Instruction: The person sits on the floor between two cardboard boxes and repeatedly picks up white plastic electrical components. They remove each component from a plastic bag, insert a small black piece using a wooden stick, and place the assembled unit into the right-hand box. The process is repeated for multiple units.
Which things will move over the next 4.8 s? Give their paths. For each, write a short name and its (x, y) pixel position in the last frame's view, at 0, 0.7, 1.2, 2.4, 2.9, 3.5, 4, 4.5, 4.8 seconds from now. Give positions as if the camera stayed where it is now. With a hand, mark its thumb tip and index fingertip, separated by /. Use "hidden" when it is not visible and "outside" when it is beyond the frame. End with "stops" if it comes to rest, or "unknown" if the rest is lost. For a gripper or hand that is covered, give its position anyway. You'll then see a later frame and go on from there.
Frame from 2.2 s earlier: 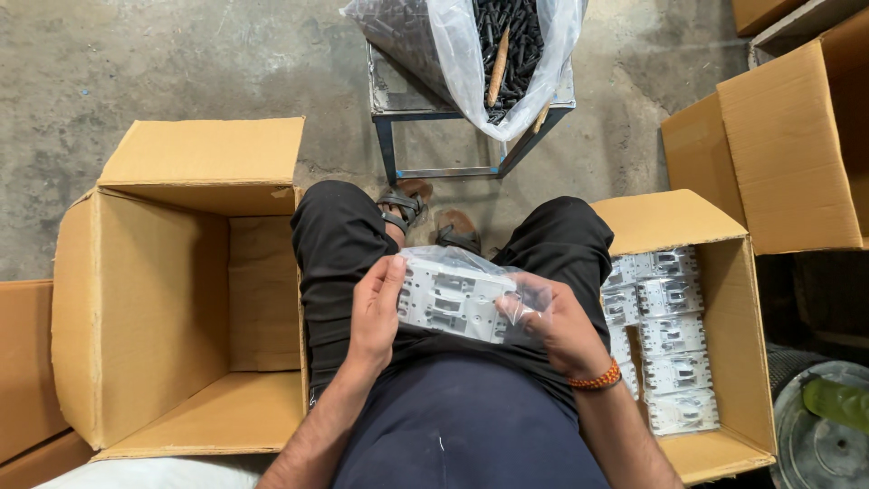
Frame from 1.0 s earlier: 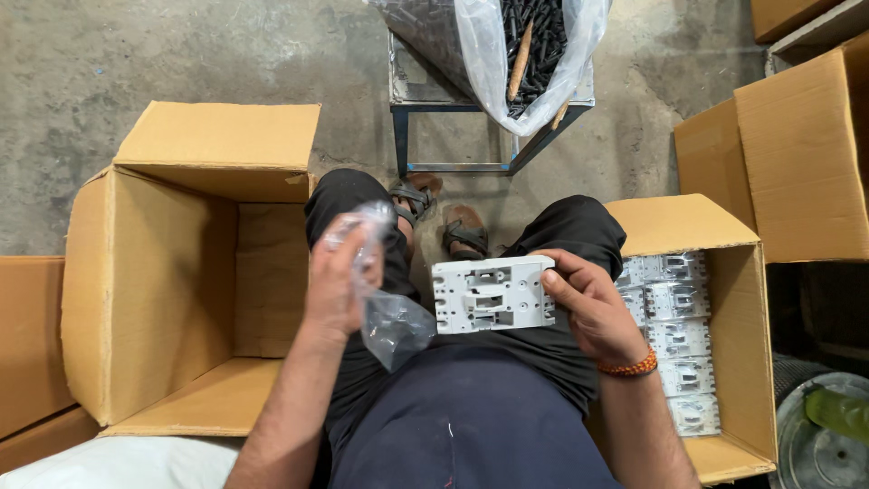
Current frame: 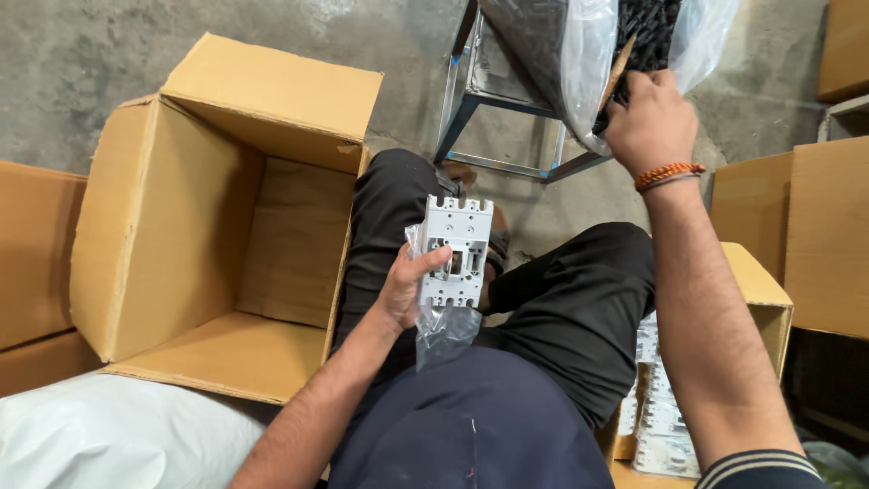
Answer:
white plastic electrical component: (455, 253) (458, 252) (462, 251) (497, 278) (495, 279) (486, 268) (447, 258) (431, 250) (460, 254)
small clear plastic bag: (443, 323) (447, 327) (450, 333) (471, 371) (466, 365) (458, 349) (441, 339) (436, 334) (459, 340)
small black piece: hidden hidden (563, 263) (526, 310) (518, 307) (494, 302) hidden hidden hidden
wooden stick tool: (618, 69) (618, 69) (618, 69) (618, 69) (618, 69) (618, 69) (618, 69) (588, 168) (535, 299)
left hand: (448, 250)/(470, 236) (448, 247)/(468, 235) (457, 246)/(473, 235) (495, 281)/(505, 260) (496, 284)/(502, 264) (490, 287)/(492, 260) (440, 257)/(455, 242) (426, 246)/(438, 226) (457, 257)/(468, 236)
right hand: (612, 104)/(629, 82) (639, 97)/(637, 92) (577, 264)/(557, 251) (536, 319)/(542, 303) (529, 323)/(532, 306) (516, 332)/(504, 310) (607, 111)/(615, 107) (605, 184)/(593, 170) (547, 309)/(542, 292)

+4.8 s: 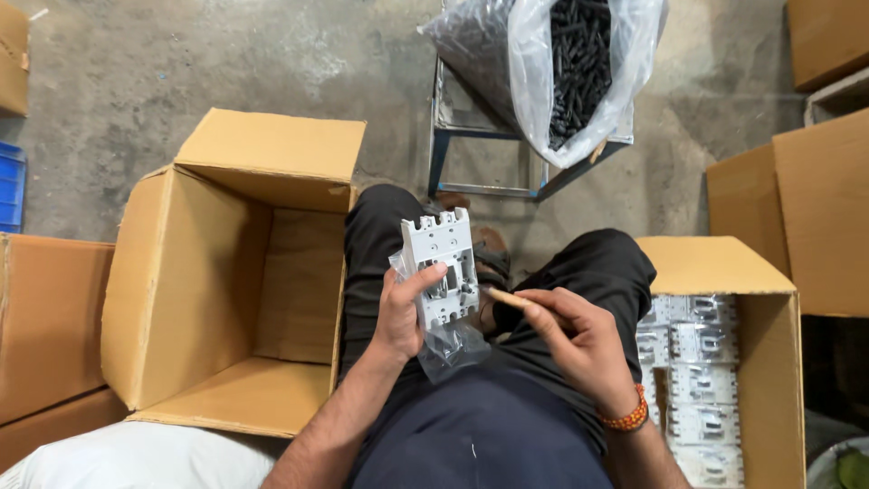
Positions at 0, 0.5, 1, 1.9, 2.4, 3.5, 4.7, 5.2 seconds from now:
white plastic electrical component: (443, 268) (449, 278) (464, 274) (428, 285) (455, 279) (532, 310) (592, 309) (533, 317)
small clear plastic bag: (449, 346) (458, 352) (462, 341) (453, 357) (479, 360) (485, 291) (495, 283) (497, 251)
wooden stick tool: (513, 300) (518, 321) (509, 326) (574, 166) (558, 93) stops
left hand: (439, 269)/(449, 250) (450, 285)/(452, 264) (471, 303)/(464, 274) (415, 283)/(424, 262) (430, 269)/(455, 254) (452, 251)/(459, 247) (489, 267)/(483, 264) (501, 270)/(493, 272)
right hand: (527, 309)/(522, 294) (526, 337)/(529, 311) (523, 349)/(524, 325) (583, 185)/(590, 158) (492, 320)/(480, 299) (534, 347)/(527, 297) (622, 340)/(636, 308) (557, 356)/(566, 325)

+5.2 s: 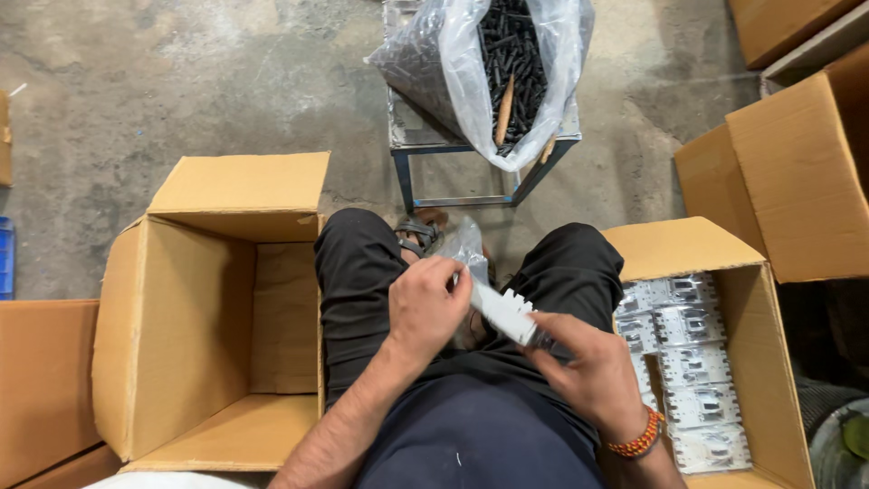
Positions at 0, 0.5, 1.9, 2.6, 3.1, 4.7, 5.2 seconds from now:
white plastic electrical component: (504, 312) (506, 290) (481, 300) (710, 324) (661, 423) hidden hidden
small clear plastic bag: (462, 253) (496, 273) (481, 312) (693, 322) (661, 423) hidden hidden
cardboard divider sheet: (285, 318) (285, 318) (285, 318) (285, 318) (285, 318) (285, 318) (281, 298)
left hand: (467, 270)/(461, 273) (500, 286)/(498, 284) (454, 309)/(461, 284) (510, 295)/(512, 273) (488, 305)/(489, 292) (345, 282)/(327, 257) (348, 249)/(340, 232)
right hand: (531, 348)/(535, 316) (540, 325)/(532, 289) (517, 302)/(511, 276) (740, 349)/(742, 321) (678, 418)/(678, 417) unknown

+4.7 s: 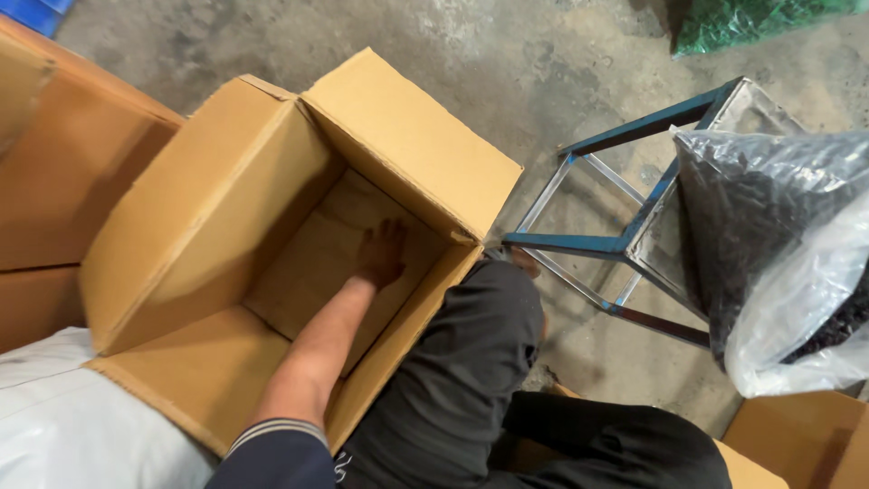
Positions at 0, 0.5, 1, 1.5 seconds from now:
cardboard divider sheet: (342, 269) (336, 251) (336, 285) hidden
left hand: (400, 260)/(403, 223) (423, 225)/(427, 203) (383, 264)/(389, 258) unknown

